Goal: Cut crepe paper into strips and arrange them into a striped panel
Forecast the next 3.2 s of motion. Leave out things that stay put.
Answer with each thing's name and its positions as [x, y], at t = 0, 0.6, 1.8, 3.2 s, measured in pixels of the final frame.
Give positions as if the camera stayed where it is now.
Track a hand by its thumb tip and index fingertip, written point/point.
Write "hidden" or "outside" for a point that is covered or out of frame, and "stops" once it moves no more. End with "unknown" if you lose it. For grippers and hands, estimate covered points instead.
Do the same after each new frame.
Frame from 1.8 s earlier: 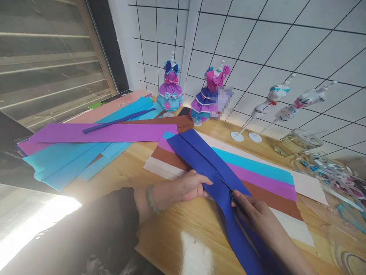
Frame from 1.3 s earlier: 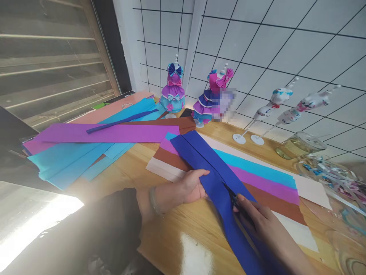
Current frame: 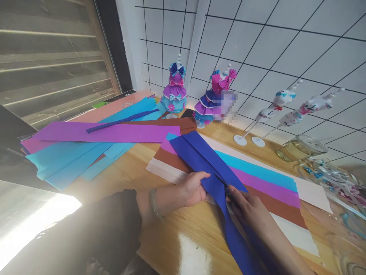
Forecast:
yellow-handled black thread snips: [228, 191] [227, 189] [222, 184] [215, 175]
wide folded dark blue crepe paper: [234, 180] [233, 178] [230, 175] [227, 172]
dark blue crepe paper strip: [226, 218] [225, 215] [220, 211] [215, 208]
left hand: [212, 176]/[218, 175] [210, 173]/[214, 173] [204, 165]/[209, 163] [204, 167]/[208, 166]
right hand: [228, 187]/[230, 207] [226, 185]/[230, 205] [223, 181]/[225, 200] [216, 174]/[219, 193]

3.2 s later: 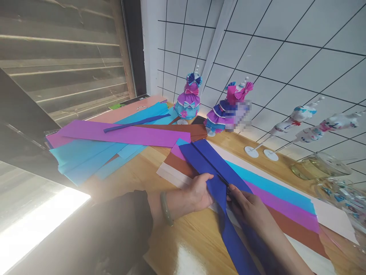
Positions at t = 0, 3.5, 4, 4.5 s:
wide folded dark blue crepe paper: [240, 184] [296, 250] [306, 259] [306, 249]
dark blue crepe paper strip: [226, 222] [251, 250] [263, 261] [269, 264]
left hand: [215, 176]/[220, 176] [223, 181]/[229, 179] [223, 181]/[229, 180] [233, 195]/[236, 188]

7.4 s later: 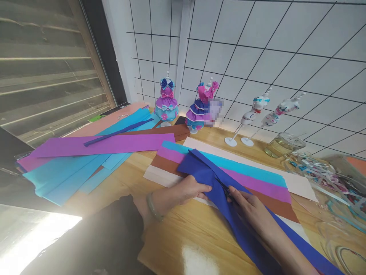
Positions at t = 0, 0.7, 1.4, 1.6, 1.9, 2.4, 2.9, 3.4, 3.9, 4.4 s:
yellow-handled black thread snips: [228, 192] [226, 189] [222, 184] [221, 183] [221, 182] [220, 182] [218, 179] [217, 179] [215, 177] [213, 173]
wide folded dark blue crepe paper: [249, 192] [241, 187] [237, 183] [236, 183] [235, 182] [234, 181] [229, 177] [228, 177] [226, 176] [223, 173]
dark blue crepe paper strip: [234, 223] [232, 221] [231, 220] [230, 220] [229, 219] [229, 218] [227, 216] [225, 215] [222, 213] [222, 211]
left hand: [216, 190]/[218, 186] [216, 189]/[217, 183] [212, 179]/[211, 177] [212, 179]/[211, 178] [213, 180]/[213, 177] [213, 180]/[215, 177] [214, 180]/[215, 173] [210, 173]/[210, 166] [205, 169]/[203, 163] [206, 169]/[205, 162]
right hand: [229, 187]/[231, 205] [225, 184]/[229, 202] [221, 180]/[225, 198] [219, 179]/[225, 196] [219, 178]/[225, 196] [218, 178]/[224, 195] [216, 175]/[222, 192] [216, 175]/[219, 191] [214, 172]/[216, 189] [211, 168]/[214, 185]

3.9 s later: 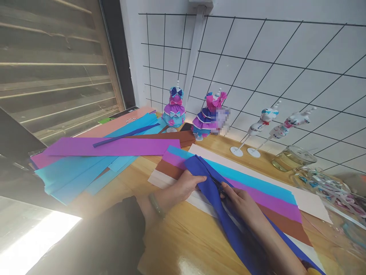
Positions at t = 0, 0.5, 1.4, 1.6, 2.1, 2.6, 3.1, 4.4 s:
yellow-handled black thread snips: [221, 187] [219, 184] [218, 182] [217, 181] [215, 180] [214, 177] [213, 176] [208, 169]
wide folded dark blue crepe paper: [233, 187] [230, 184] [227, 182] [226, 182] [222, 178] [219, 175] [215, 173] [207, 164]
dark blue crepe paper strip: [229, 227] [228, 224] [228, 222] [227, 221] [226, 220] [225, 217] [221, 216] [221, 208]
left hand: [211, 178]/[209, 172] [213, 178]/[211, 171] [212, 179]/[211, 171] [213, 179]/[212, 169] [213, 179]/[212, 172] [212, 179]/[211, 172] [204, 166]/[204, 169] [196, 161]/[198, 164]
right hand: [220, 182]/[221, 200] [218, 178]/[220, 196] [216, 176]/[222, 194] [215, 176]/[220, 193] [214, 174]/[219, 191] [213, 173]/[220, 189] [212, 172]/[216, 187] [208, 168]/[214, 184]

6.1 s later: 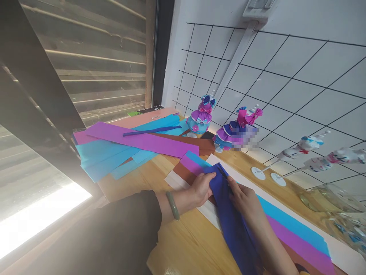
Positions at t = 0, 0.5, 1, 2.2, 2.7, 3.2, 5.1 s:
yellow-handled black thread snips: hidden hidden [225, 174] outside outside outside hidden
wide folded dark blue crepe paper: [226, 173] [223, 170] [223, 169] outside outside outside [173, 145]
dark blue crepe paper strip: [230, 225] [228, 222] [231, 228] outside stops
left hand: [218, 173]/[212, 177] [217, 172]/[214, 177] [218, 173]/[217, 175] [225, 190]/[233, 187] [228, 190]/[229, 191] [236, 229]/[239, 217] [191, 147]/[186, 140]

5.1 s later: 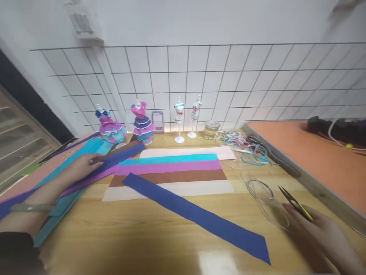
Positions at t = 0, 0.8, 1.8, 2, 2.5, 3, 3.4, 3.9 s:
yellow-handled black thread snips: hidden [267, 216] [240, 198] [214, 188] [221, 184] [207, 179] [211, 180] [215, 187]
thin white tape strip: hidden hidden [204, 201] [192, 200] [180, 204] [174, 238] [170, 231] [176, 227]
left hand: [106, 162]/[105, 158] [222, 194]/[220, 197] [186, 195]/[185, 191] [182, 195]/[181, 191] [177, 185]/[181, 187] [170, 197]/[176, 190] [167, 207]/[168, 212] [168, 213]/[168, 219]

